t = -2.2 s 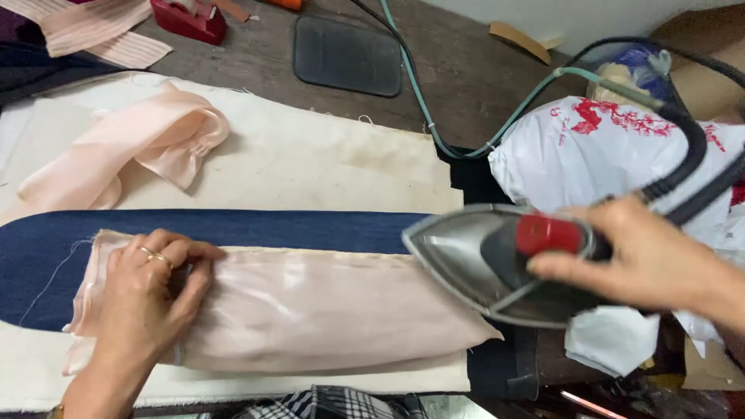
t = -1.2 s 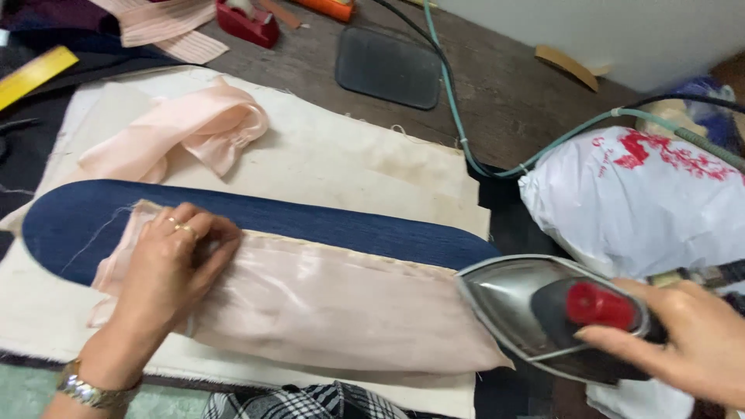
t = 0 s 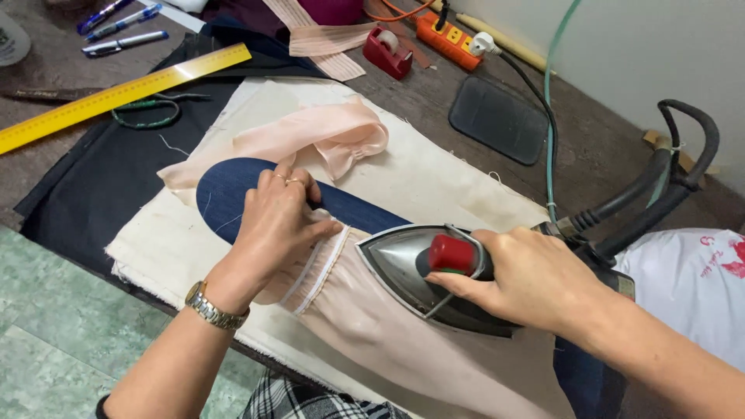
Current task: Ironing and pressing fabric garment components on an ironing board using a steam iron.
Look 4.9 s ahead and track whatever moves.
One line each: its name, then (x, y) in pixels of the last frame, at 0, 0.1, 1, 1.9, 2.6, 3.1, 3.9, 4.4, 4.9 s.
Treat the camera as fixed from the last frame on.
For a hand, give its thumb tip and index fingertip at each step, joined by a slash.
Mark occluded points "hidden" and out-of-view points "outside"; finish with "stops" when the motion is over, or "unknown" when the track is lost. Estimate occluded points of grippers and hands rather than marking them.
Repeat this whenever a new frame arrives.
steam iron with red knob: (448, 279) (463, 289) (445, 281) (476, 294) (364, 233) (581, 359) (494, 150) (487, 149) (487, 149)
pink sleeve with white-banded gathered cuff: (402, 343) (402, 342) (391, 340) (378, 322) (388, 319) (397, 312) (393, 298) (400, 315) (388, 311)
left hand: (341, 227)/(314, 206) (341, 227)/(313, 205) (299, 213)/(279, 198) (315, 216)/(286, 215) (270, 188)/(260, 179) (285, 210)/(271, 192) (282, 217)/(276, 196) (280, 216)/(276, 203) (268, 246)/(282, 216)
right hand: (436, 282)/(485, 264) (457, 295)/(490, 280) (441, 280)/(471, 247) (468, 297)/(489, 281) (337, 217)/(392, 209) (581, 357)/(600, 338) (476, 108)/(499, 138) (578, 179)/(577, 175) outside

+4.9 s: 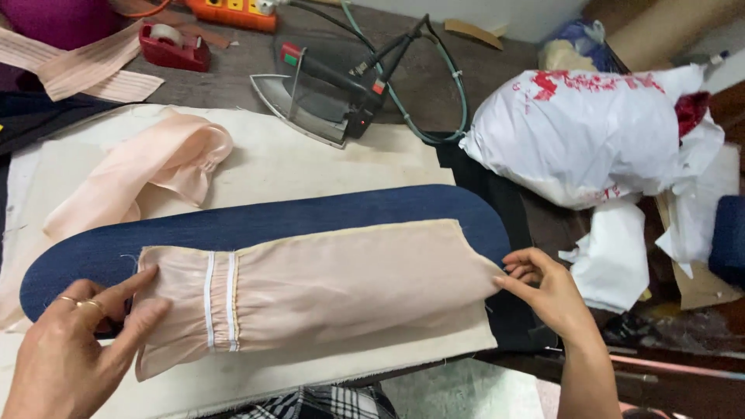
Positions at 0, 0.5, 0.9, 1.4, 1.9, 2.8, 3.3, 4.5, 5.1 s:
pink sleeve with white-banded gathered cuff: (320, 289) (284, 249) (296, 259) (330, 269) (318, 268) (329, 263) (317, 263) (276, 235) (282, 250)
left hand: (159, 311)/(156, 274) (43, 251)/(26, 208) (27, 257)/(26, 219) outside (14, 261)/(35, 271) (70, 309)/(48, 299) (60, 254)/(68, 261) (60, 274)/(64, 305) (72, 334)/(63, 328)
right hand: (497, 280)/(504, 266) (474, 213)/(478, 210) (487, 222)/(496, 221) (475, 214)/(471, 217) (486, 213)/(477, 218) (480, 221)/(475, 227) (467, 236)/(461, 239) (456, 262)/(456, 272) (439, 290)/(446, 295)

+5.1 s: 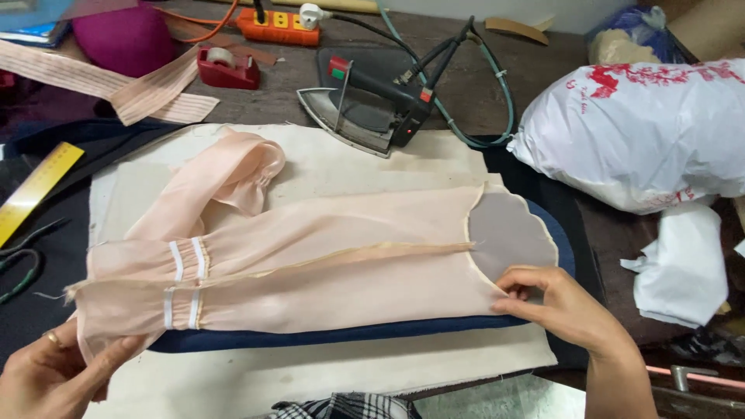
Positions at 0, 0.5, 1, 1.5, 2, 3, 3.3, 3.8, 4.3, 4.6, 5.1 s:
pink sleeve with white-banded gathered cuff: (326, 262) (323, 280) (327, 279) (322, 272) (332, 270) (356, 267) (358, 274) (362, 275) (360, 275) (357, 278) (344, 251)
left hand: (140, 344)/(132, 337) (86, 346)/(61, 312) (259, 273)/(259, 266) (227, 231)/(224, 238) (316, 240)/(317, 235) (344, 266)/(362, 233) (353, 275)/(374, 244) (347, 275)/(368, 256) (347, 280)/(363, 257) (341, 270)/(343, 266) (346, 280)/(340, 285)
right hand: (490, 305)/(498, 310) (514, 297)/(506, 294) (501, 212)/(482, 204) (480, 220)/(472, 214) (405, 295)/(401, 280) (383, 337)/(384, 328) (393, 321)/(386, 297) (395, 316)/(389, 290) stops

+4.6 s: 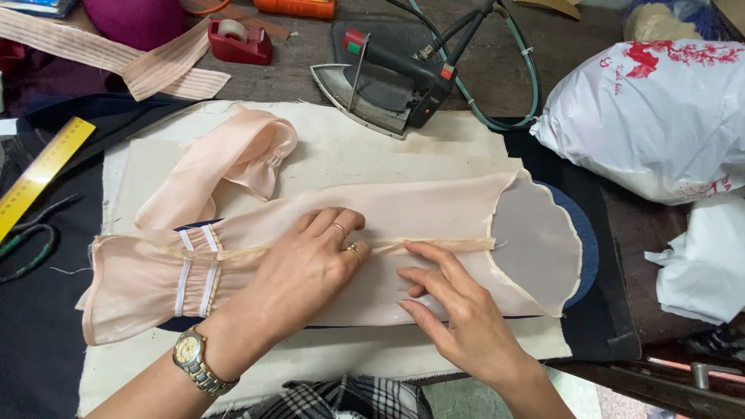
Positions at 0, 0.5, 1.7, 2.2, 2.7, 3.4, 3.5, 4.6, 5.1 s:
steam iron with red knob: (382, 84) (382, 84) (382, 84) (382, 84) (382, 84) (383, 74) (380, 75) (591, 280) (528, 266)
pink sleeve with white-banded gathered cuff: (367, 265) (354, 238) (344, 239) (320, 251) (314, 252) (320, 241) stops
left hand: (351, 258)/(353, 254) (355, 269)/(349, 273) (373, 293)/(372, 271) (395, 299)/(396, 243) (404, 292)/(430, 242) (408, 252)/(435, 231) (399, 258)/(436, 233) (410, 271)/(445, 235) (370, 295)/(362, 244)
right hand: (407, 303)/(402, 280) (404, 304)/(396, 280) (403, 303)/(403, 270) (437, 302)/(440, 267) (470, 292)/(467, 265) (375, 47)/(380, 50) (350, 41)/(364, 65) (608, 270)/(605, 265) (533, 267)/(543, 259)

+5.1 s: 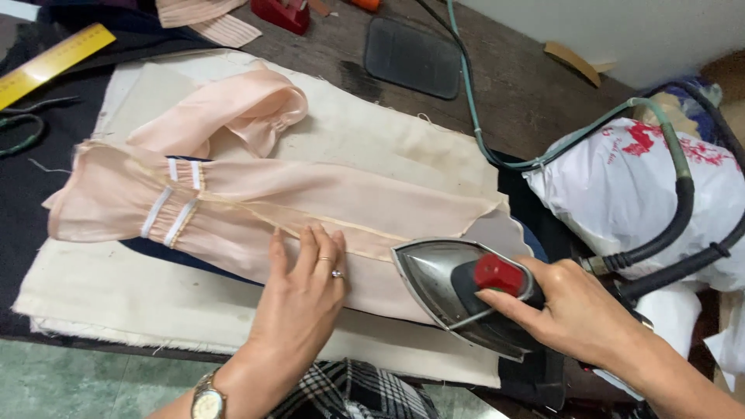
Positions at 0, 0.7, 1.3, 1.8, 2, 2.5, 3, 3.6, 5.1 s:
steam iron with red knob: (480, 293) (493, 300) (600, 323) (470, 285) (442, 278) (417, 268) (403, 265) (355, 253) (287, 249)
pink sleeve with white-banded gathered cuff: (297, 221) (309, 239) (309, 246) (318, 243) (314, 241) (295, 238) (291, 236) (259, 230) (231, 243)
left hand: (331, 280)/(337, 232) (253, 238)/(254, 236) (264, 241)/(258, 250) (295, 231)/(298, 220) (288, 225)/(294, 207) (262, 264)/(258, 253) (247, 219)/(246, 220) (211, 222)/(227, 179) (155, 224)/(165, 220)
right hand: (484, 295)/(495, 292) (498, 295)/(500, 284) (658, 309)/(633, 288) (486, 274)/(500, 272) (452, 270)/(458, 254) (424, 260)/(431, 251) (413, 259)/(425, 253) (363, 251)/(394, 244) (261, 249)/(308, 215)

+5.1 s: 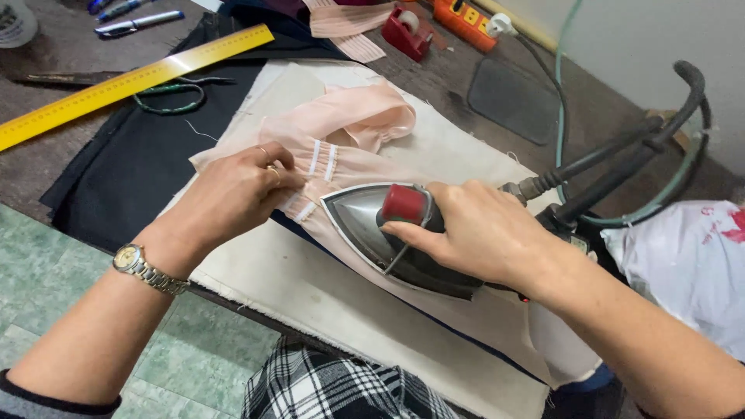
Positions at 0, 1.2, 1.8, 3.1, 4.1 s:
steam iron with red knob: (405, 236) (630, 324) (455, 259) (648, 225) (512, 117)
pink sleeve with white-banded gathered cuff: (343, 221) (392, 236) (363, 222) (387, 241) (384, 230)
left hand: (291, 189)/(297, 188) (356, 206)/(350, 211) (329, 211)/(342, 195) (328, 203)/(330, 186) (179, 143)/(175, 118)
right hand: (391, 230)/(426, 212) (660, 316)/(659, 320) (450, 248)/(486, 253) (666, 174)/(704, 203) (550, 131)/(551, 113)

